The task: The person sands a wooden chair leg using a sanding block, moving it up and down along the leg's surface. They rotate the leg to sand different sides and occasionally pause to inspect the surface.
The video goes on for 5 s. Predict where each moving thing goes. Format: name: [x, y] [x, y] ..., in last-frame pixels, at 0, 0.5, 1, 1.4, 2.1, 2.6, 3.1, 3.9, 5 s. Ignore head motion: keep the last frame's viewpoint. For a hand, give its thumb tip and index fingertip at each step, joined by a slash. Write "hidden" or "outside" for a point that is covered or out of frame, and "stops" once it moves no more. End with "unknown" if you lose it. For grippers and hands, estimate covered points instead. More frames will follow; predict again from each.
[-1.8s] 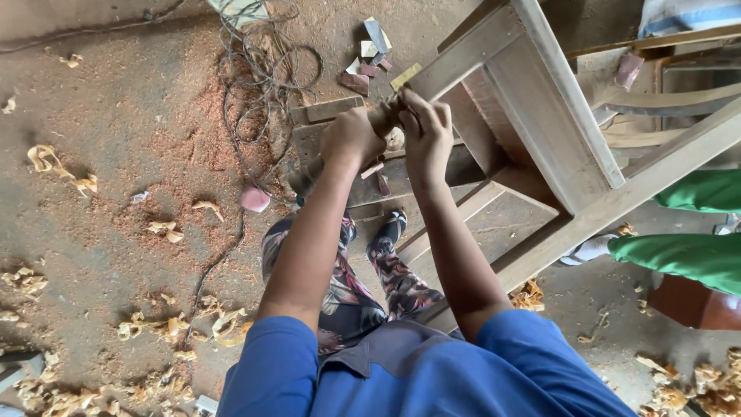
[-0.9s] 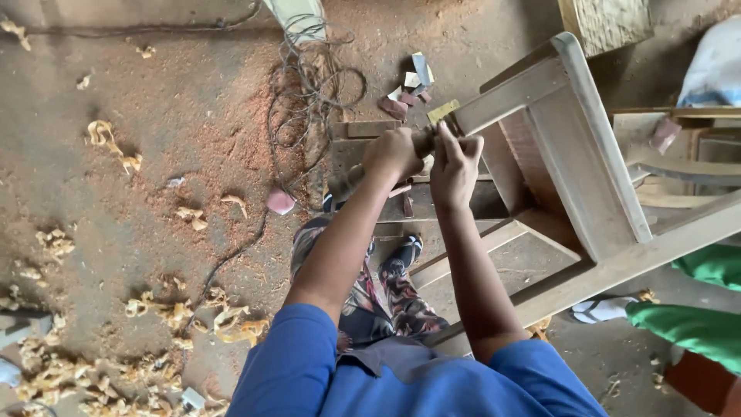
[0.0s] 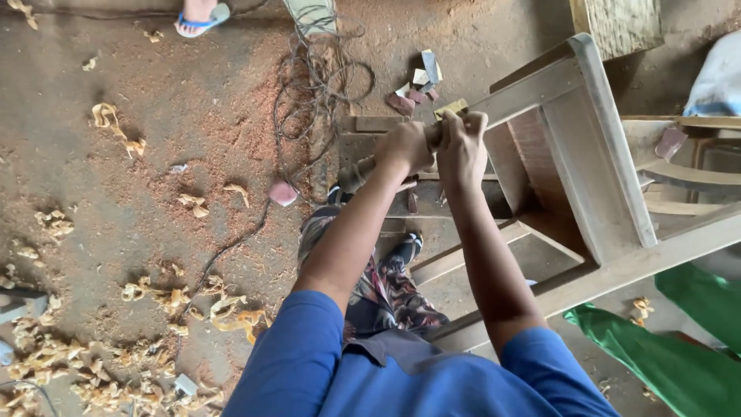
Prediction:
small folded sandpaper block: [447, 123] [452, 126] [442, 121] [439, 123] [450, 123] [444, 122] [439, 124] [431, 133] [434, 134]
left hand: [427, 149]/[424, 144] [425, 148]/[424, 148] [423, 144]/[423, 149] [424, 144]/[423, 148] [425, 150]/[422, 145] [420, 144]/[421, 145] [417, 141]/[420, 142] [416, 146]/[426, 136] [401, 159]/[403, 158]
right hand: [446, 124]/[445, 113] [451, 145]/[451, 126] [425, 131]/[443, 107] [435, 134]/[440, 107] [450, 178]/[444, 120] [439, 162]/[440, 108] [440, 167]/[436, 113] [433, 181]/[426, 131] [441, 183]/[428, 129]

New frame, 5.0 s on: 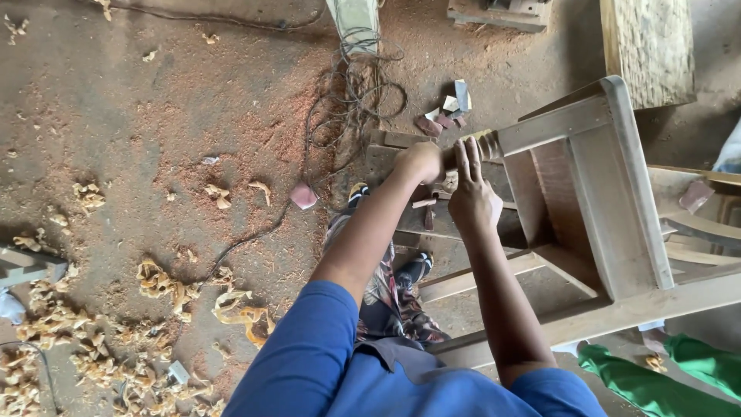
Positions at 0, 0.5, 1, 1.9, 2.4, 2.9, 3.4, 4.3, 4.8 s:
right hand: [464, 197]/[458, 145] [460, 186]/[459, 138] [456, 173]/[456, 130] [449, 190]/[468, 146] [456, 183]/[462, 142] [454, 189]/[461, 147] [455, 180]/[463, 137] [456, 184]/[465, 141] [461, 174]/[471, 130]

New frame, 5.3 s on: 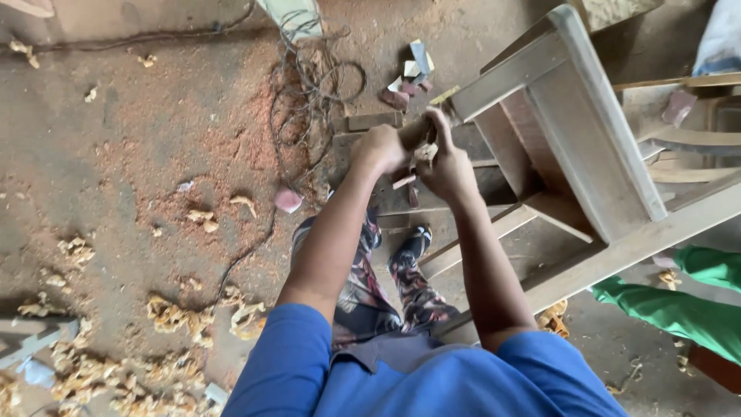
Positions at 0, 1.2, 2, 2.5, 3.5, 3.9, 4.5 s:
left hand: [394, 155]/[391, 154] [406, 151]/[407, 137] [403, 139]/[408, 137] [397, 140]/[401, 147] [402, 146]/[405, 142] [396, 141]/[398, 138] [402, 150]/[405, 143]
right hand: [418, 163]/[427, 111] [439, 115]/[450, 126] [427, 101]/[432, 105] [425, 103]/[439, 103] [420, 106]/[430, 106] [420, 103]/[430, 110] [426, 117]/[437, 108]

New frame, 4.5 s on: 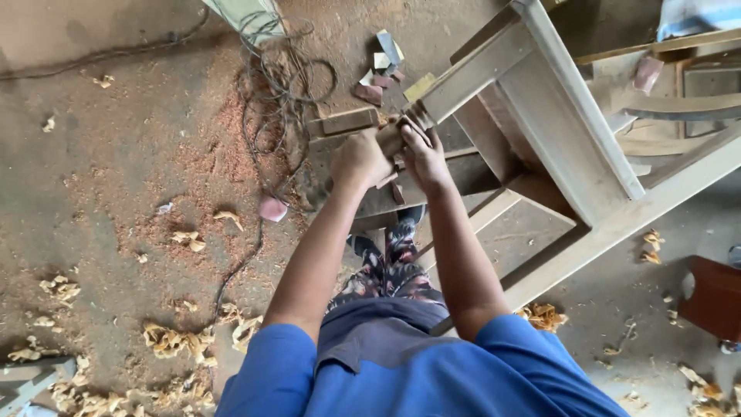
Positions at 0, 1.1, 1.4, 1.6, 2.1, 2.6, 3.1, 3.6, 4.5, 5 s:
small folded sandpaper block: [416, 129] [409, 118] [427, 140] [443, 156] [424, 152] [422, 150] [395, 126] [399, 125] stops
left hand: [378, 157]/[380, 148] [385, 155]/[379, 146] [387, 162]/[382, 146] [392, 159]/[384, 139] [391, 140]/[387, 128] [354, 192]/[350, 191] [354, 191]/[345, 185] [359, 189]/[350, 181] stops
right hand: [398, 121]/[408, 110] [402, 108]/[418, 106] [417, 136]/[424, 119] [431, 150]/[432, 147] [413, 143]/[418, 153] [426, 155]/[421, 162] [381, 117]/[394, 126] [388, 110]/[415, 126] [394, 113]/[398, 121] [386, 107]/[397, 116]

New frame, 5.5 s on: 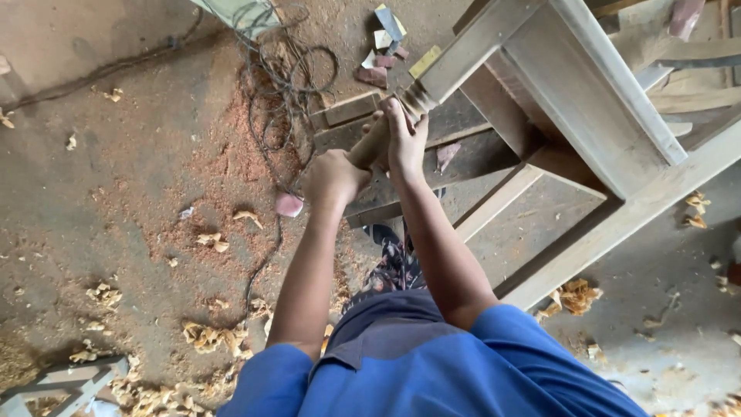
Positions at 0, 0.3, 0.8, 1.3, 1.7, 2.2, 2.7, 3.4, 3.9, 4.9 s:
wooden chair: [566, 119] [568, 121] [568, 124] [580, 130] [585, 129] [600, 129] [601, 125] [602, 126] [610, 132] [602, 127]
left hand: [362, 182]/[353, 172] [402, 153]/[399, 102] [428, 124]/[397, 116] [436, 140]/[386, 105] [424, 138]/[391, 110] [418, 150]/[408, 141] [415, 142]/[407, 142] [414, 148]/[410, 147] [444, 138]/[405, 94] [425, 141]/[423, 110]
right hand: [383, 94]/[410, 103] [395, 115]/[413, 108] [596, 26]/outside [551, 25]/[587, 14] [565, 21]/[590, 22] [571, 26]/[591, 24] [574, 30]/[593, 22] stops

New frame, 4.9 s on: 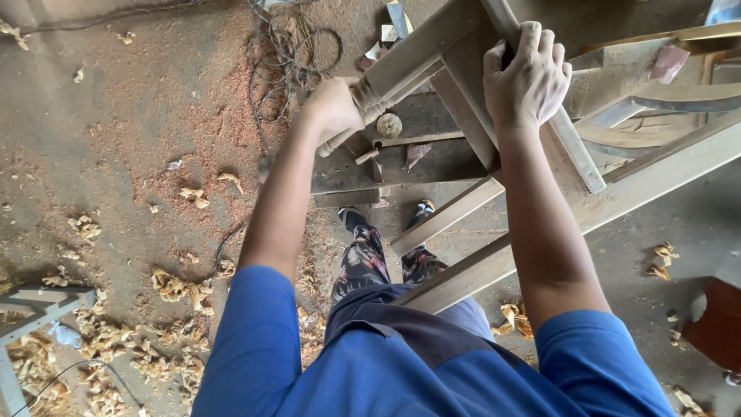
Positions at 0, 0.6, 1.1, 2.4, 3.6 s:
left hand: [360, 124]/[368, 96] [358, 133]/[358, 121] [362, 104]/[345, 103] [336, 116]/[316, 91] [313, 121]/[310, 121]

